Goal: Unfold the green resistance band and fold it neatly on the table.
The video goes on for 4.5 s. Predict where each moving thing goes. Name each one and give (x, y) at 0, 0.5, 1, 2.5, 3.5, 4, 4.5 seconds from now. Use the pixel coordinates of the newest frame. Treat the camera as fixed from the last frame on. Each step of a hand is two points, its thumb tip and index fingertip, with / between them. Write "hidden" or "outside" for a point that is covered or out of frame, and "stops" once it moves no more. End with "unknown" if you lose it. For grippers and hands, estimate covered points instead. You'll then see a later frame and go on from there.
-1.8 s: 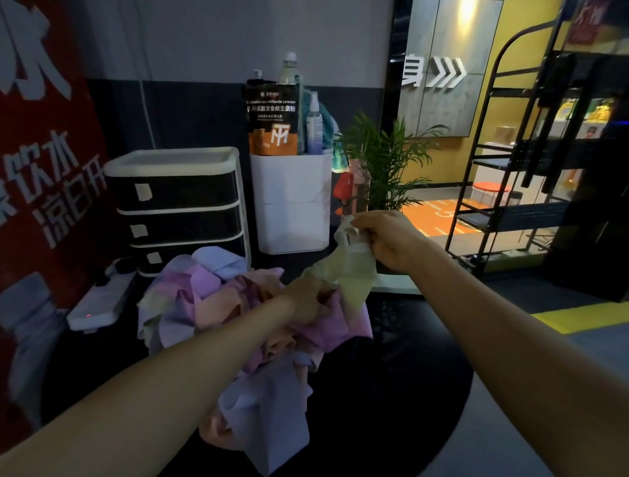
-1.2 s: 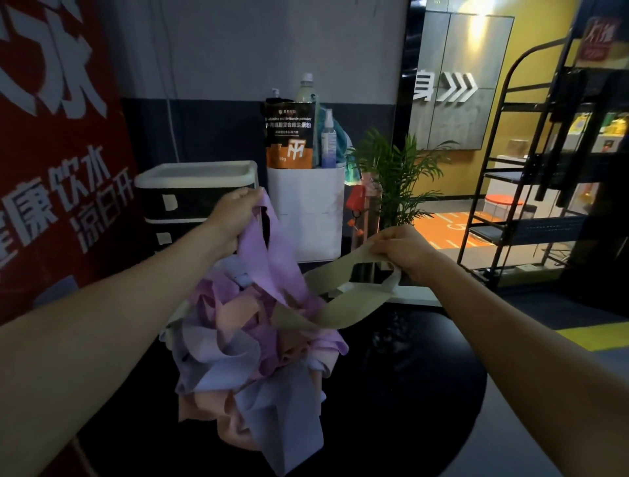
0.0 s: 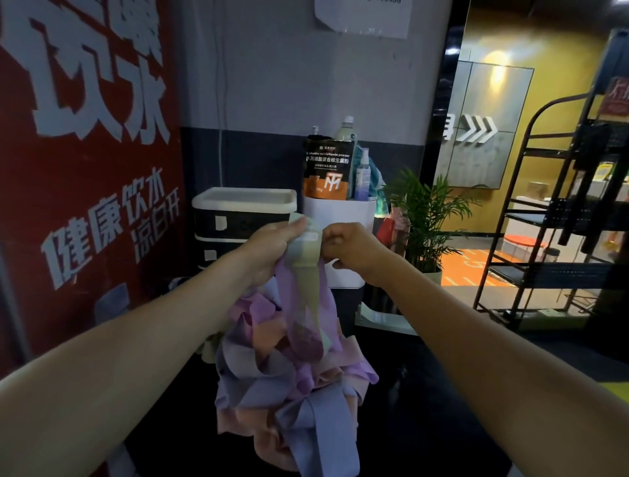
green resistance band: (307, 275) (298, 264) (267, 250) (358, 249) (404, 277) (427, 276) (424, 299)
pink-purple resistance band: (307, 313) (319, 279) (332, 261) (327, 337) stops
left hand: (306, 220)/(316, 231) (276, 201)/(281, 204) (250, 181)/(257, 185) (340, 151)/(344, 171) (421, 274)/(396, 245) (366, 285)/(364, 290) (378, 285)/(378, 291)
right hand: (322, 254)/(317, 249) (333, 228)/(327, 223) (384, 198)/(379, 192) (365, 168)/(366, 168) (422, 216)/(426, 220) (500, 251)/(502, 255) (502, 281)/(501, 283)

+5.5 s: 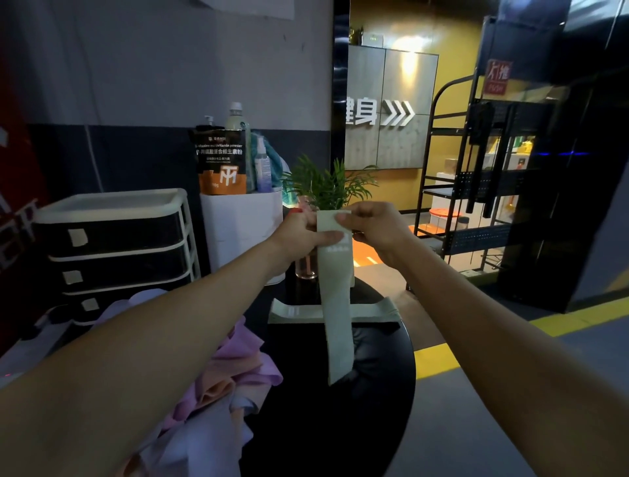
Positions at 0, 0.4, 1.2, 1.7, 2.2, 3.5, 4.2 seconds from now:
green resistance band: (336, 295) (303, 252) (309, 285) (331, 312) (331, 315) (355, 313) (355, 313)
left hand: (340, 235)/(341, 226) (289, 202)/(287, 191) (269, 254)/(262, 253) (272, 287)/(274, 293) (275, 305)/(275, 302) (269, 286)/(272, 274) (87, 337)/(94, 326)
right hand: (337, 216)/(337, 219) (314, 274)/(320, 279) (362, 298)/(369, 308) (386, 290)/(389, 286) (390, 295)/(387, 294) (288, 298)/(294, 286) (128, 338)/(138, 316)

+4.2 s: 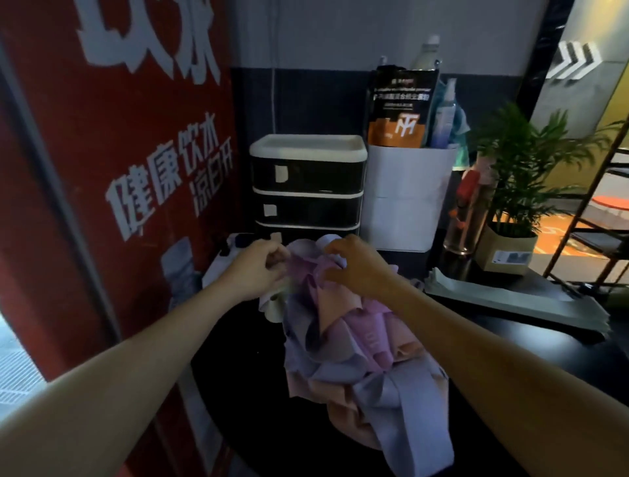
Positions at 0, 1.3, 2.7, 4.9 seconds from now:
green resistance band: (274, 300) (298, 222) (412, 240) (414, 284)
lavender resistance band: hidden hidden (370, 276) (329, 251)
left hand: (287, 265)/(290, 257) (302, 164)/(300, 160) (393, 238)/(383, 234) (383, 261)/(377, 267)
right hand: (320, 274)/(324, 256) (331, 253)/(333, 234) (432, 190)/(431, 181) (469, 248)/(468, 251)

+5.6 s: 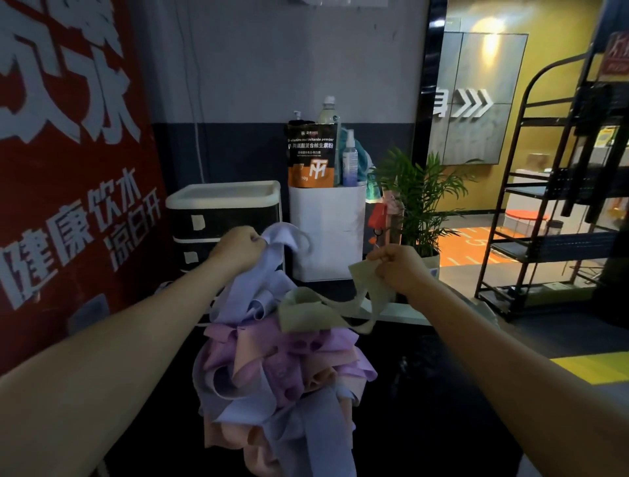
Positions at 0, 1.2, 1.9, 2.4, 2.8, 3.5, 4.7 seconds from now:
green resistance band: (334, 307) (407, 281) (433, 298) (441, 285) (442, 283) (420, 283) (423, 303)
lavender resistance band: (255, 275) (320, 298) stops
left hand: (258, 238)/(255, 252) (366, 191)/(383, 184) (400, 193)/(392, 187) (407, 207)/(409, 207) (423, 208)/(426, 205) (345, 243)/(347, 242) (365, 309)/(355, 290)
right hand: (385, 265)/(367, 258) (385, 201)/(385, 182) (424, 190)/(411, 198) (423, 206)/(424, 212) (430, 210)/(430, 204) (462, 324)/(472, 329) (482, 301)/(483, 296)

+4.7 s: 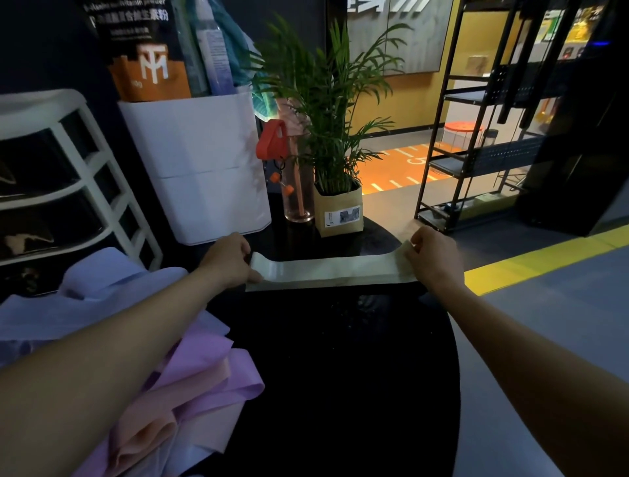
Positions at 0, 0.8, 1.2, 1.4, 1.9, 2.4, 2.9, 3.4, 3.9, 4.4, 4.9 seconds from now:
green resistance band: (331, 269) (322, 267) (321, 267) (329, 287) stops
pile of pastel resistance bands: (152, 379) (152, 379) (152, 379) (152, 379) (152, 379) (152, 379) (152, 382) (145, 374) (104, 422) (120, 415) (88, 424)
left hand: (265, 280)/(250, 254) (261, 295)/(264, 263) (260, 293)/(265, 255) (265, 264)/(264, 238) (111, 295)/(115, 277) outside outside outside outside outside outside
right hand: (413, 246)/(415, 238) (321, 288)/(325, 256) (321, 287)/(324, 254) (306, 278)/(308, 240) (168, 316)/(180, 268) outside (24, 272)/(27, 270) (89, 231)/(91, 228) (7, 344)/(8, 296) (138, 405)/(164, 339) (144, 388)/(161, 346)

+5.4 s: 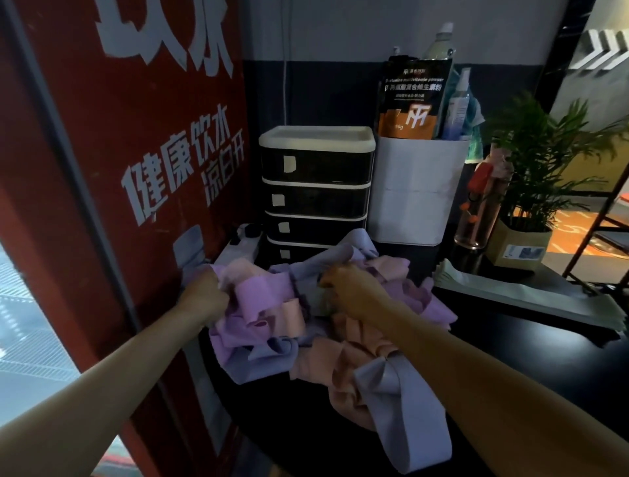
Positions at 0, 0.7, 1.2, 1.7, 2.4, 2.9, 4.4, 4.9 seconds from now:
green resistance band: (316, 295) (330, 258) (386, 192) (408, 207) (414, 197) (403, 198) (407, 262) (438, 301)
lavender resistance band: hidden hidden (366, 228) (365, 243) (384, 249) (397, 249) (402, 316) (389, 339)
pile of pastel resistance bands: (329, 339) (330, 338) (353, 328) (358, 323) (353, 339) stops
left hand: (220, 296)/(230, 291) (240, 254)/(236, 242) (333, 247)/(331, 226) (343, 222)/(337, 220) (371, 195)/(368, 194) (399, 206)/(377, 194) (365, 227)/(356, 243) (397, 300)/(420, 284)
right hand: (331, 288)/(322, 283) (331, 241)/(338, 243) (380, 172)/(395, 176) (409, 196)/(432, 200) (430, 196)/(432, 191) (441, 182)/(438, 180) (452, 244)/(441, 235) (479, 286)/(467, 277)

